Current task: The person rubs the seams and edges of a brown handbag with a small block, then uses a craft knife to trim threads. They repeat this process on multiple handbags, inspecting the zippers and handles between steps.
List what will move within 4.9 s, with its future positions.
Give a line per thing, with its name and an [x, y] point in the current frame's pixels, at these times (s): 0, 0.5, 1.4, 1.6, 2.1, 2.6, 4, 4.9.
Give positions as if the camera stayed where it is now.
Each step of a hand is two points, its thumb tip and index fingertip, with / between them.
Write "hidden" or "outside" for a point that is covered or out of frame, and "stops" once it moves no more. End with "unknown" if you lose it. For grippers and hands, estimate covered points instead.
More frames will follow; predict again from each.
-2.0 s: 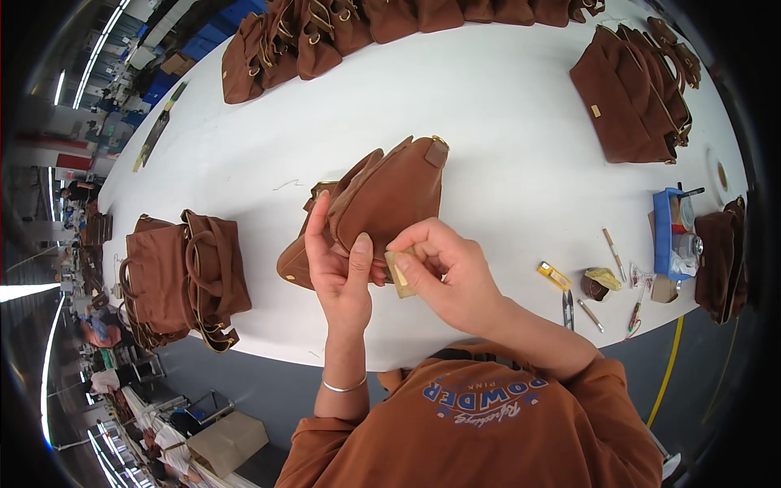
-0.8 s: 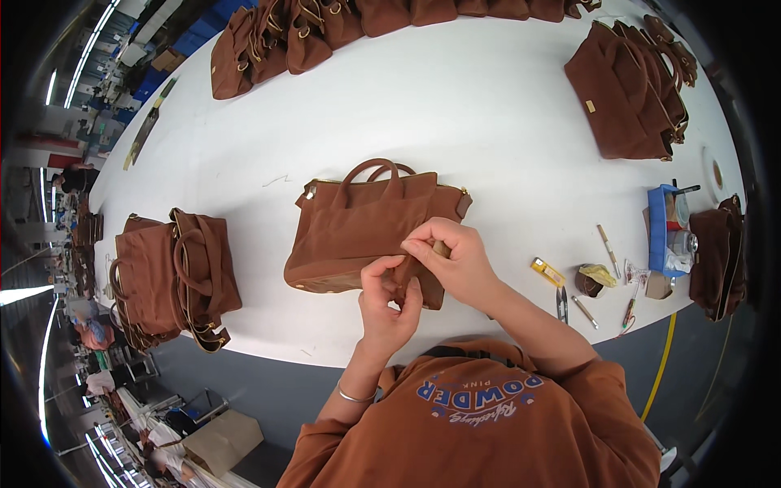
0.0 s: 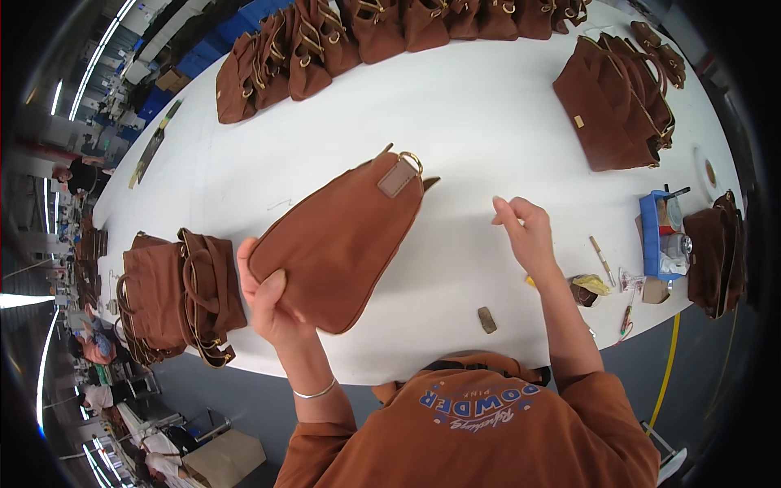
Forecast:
brown handbag: [339, 244] [359, 256] [370, 262] [369, 255] [371, 250] [374, 241] [352, 241] [392, 284]
small tan rubbing block: [521, 236] [536, 240] stops
left hand: [272, 272]/[252, 234] [268, 275]/[275, 252] [318, 278]/[303, 239] [319, 250]/[312, 243] [295, 232]/[294, 245] [351, 225]/[339, 197] [418, 196]/[421, 177] [386, 315]/[392, 301]
right hand: [494, 211]/[500, 221] [438, 217]/[437, 208] [430, 194]/[436, 183] [427, 205]/[442, 165] [458, 232]/[457, 189] [454, 205]/[444, 211] [454, 185]/[455, 168] [371, 216]/[385, 216]

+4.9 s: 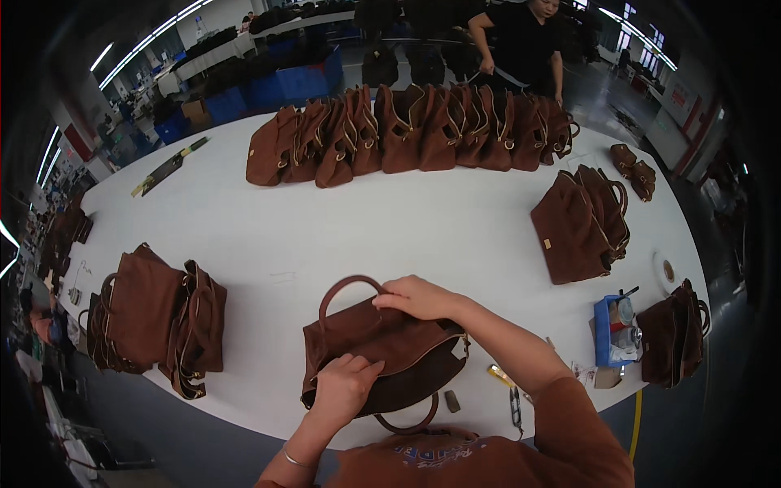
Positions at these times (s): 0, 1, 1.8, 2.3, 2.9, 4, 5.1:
brown handbag: [384, 354] [386, 366] [396, 376] [399, 375] [387, 372] [399, 385] [410, 384]
left hand: [375, 378]/[384, 366] [358, 316]/[365, 316] [384, 318]/[374, 312] [419, 329]/[395, 332] [307, 258]/[304, 251] [413, 317]/[416, 322] [411, 317]/[422, 326]
right hand: [378, 298]/[385, 301] [404, 311]/[401, 309] [415, 296]/[408, 312] [408, 296]/[403, 309] [405, 295]/[399, 308] [407, 329]/[414, 317] [497, 374]/[500, 362]

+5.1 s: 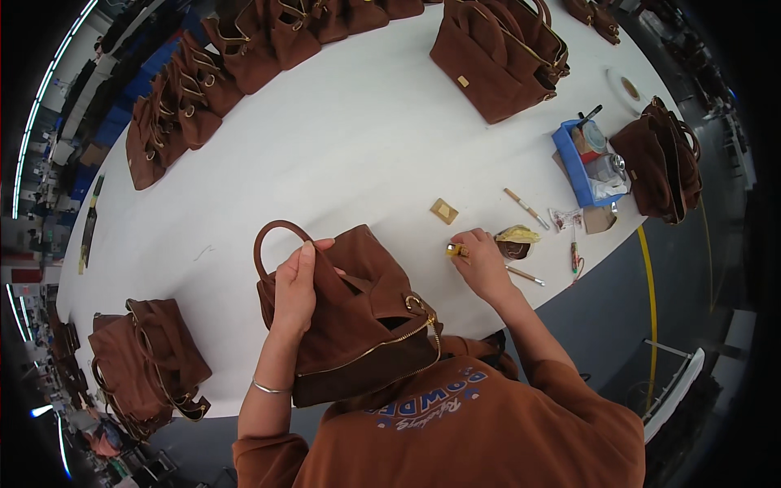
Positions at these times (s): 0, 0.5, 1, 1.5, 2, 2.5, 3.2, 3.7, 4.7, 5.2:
yellow lighter: [456, 250] [457, 235] [380, 256] [370, 255] [370, 254] [390, 242] [412, 229] stops
black thread snips: [487, 280] [487, 280] [487, 280] [487, 280] [487, 280] [487, 280] [494, 273] [486, 274] [273, 273] [274, 276]
left hand: [308, 243]/[333, 243] [356, 269]/[353, 246] [368, 270]/[358, 244] [370, 270]/[362, 245] [369, 270]/[362, 245] [362, 263]/[362, 249] [347, 251]/[356, 254] [341, 256]/[340, 242] [291, 254]/[315, 244] [293, 252]/[316, 242]
right hand: [459, 255]/[457, 241] [458, 243]/[457, 226] [380, 238]/[386, 258] [375, 238]/[374, 254] [373, 236]/[371, 253] [426, 222]/[429, 226] [490, 291]/[488, 268] [487, 280]/[484, 263] [347, 273]/[335, 250] [344, 279]/[334, 259]

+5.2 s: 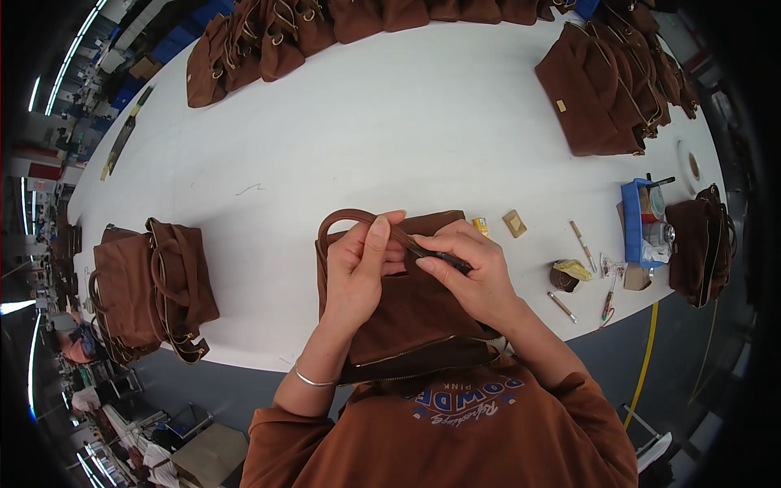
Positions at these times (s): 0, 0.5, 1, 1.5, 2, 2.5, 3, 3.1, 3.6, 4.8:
black thread snips: [439, 256] [441, 259] [441, 259] [441, 260] [448, 276] [449, 281] [449, 282] [449, 282] [446, 246] [530, 210]
left hand: [379, 220]/[400, 217] [381, 220]/[402, 218] [382, 221]/[403, 220] [386, 219]/[406, 225] [405, 213]/[406, 231] [412, 220]/[407, 236] [415, 222]/[409, 240] [415, 223]/[410, 240] [410, 217]/[416, 222] [327, 260]/[339, 270]
right hand: [424, 265]/[420, 241] [424, 264]/[418, 241] [424, 265]/[418, 243] [424, 262]/[420, 242] [443, 257]/[433, 253] [440, 253]/[436, 266] [440, 253]/[438, 267] [439, 253]/[438, 267] [425, 252]/[426, 240] [514, 210]/[519, 204]

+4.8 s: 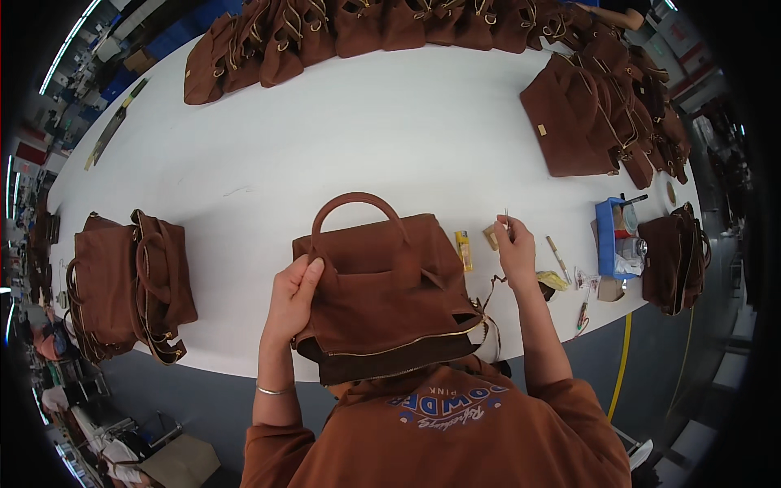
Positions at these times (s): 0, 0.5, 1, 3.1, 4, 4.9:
brown handbag: [384, 295] [340, 298] [353, 295] [349, 290] [343, 283] [344, 287]
small tan rubbing block: [492, 235] [493, 233] [493, 230] [343, 218] [356, 238] [343, 236]
black thread snips: [508, 224] [498, 242] [488, 257] stops
left hand: [317, 263]/[327, 273] [278, 256]/[284, 274] [305, 257]/[306, 265] [352, 252]/[347, 257] [327, 254]/[320, 240] [309, 266]/[300, 251]
right hand: [493, 224]/[497, 219] [490, 235]/[499, 226] [487, 226]/[492, 226] [368, 203]/[374, 201] [383, 214]/[385, 213] [364, 216]/[367, 215]

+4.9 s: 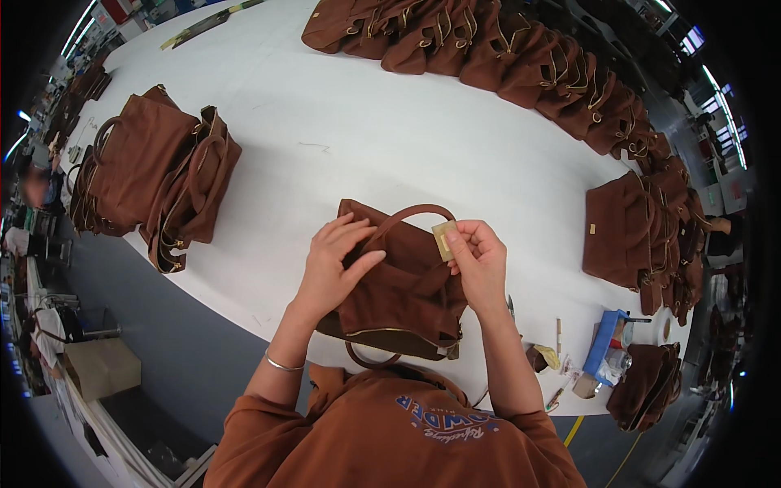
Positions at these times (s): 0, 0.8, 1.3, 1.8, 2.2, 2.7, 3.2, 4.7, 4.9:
brown handbag: [397, 283] [402, 287] [403, 286] [408, 285] [407, 284] [400, 265] [398, 268] [397, 274] [396, 280]
small tan rubbing block: [445, 240] [416, 234] [430, 240] [417, 242] [410, 235] [510, 241] [516, 301] [456, 213] [457, 211]
left hand: [375, 249]/[370, 232] [404, 256]/[402, 248] [414, 259]/[412, 251] [404, 253]/[404, 249] [403, 251]/[399, 248] [373, 219]/[370, 224] [371, 217]/[370, 221] [411, 262]/[413, 290] [416, 259]/[415, 286]
right hand: [449, 231]/[448, 231] [412, 232]/[422, 230] [425, 236]/[433, 235] [410, 242]/[420, 236] [409, 240]/[417, 235] [513, 236]/[516, 233] [521, 297]/[527, 289] [435, 221]/[450, 202] [439, 218]/[453, 200]

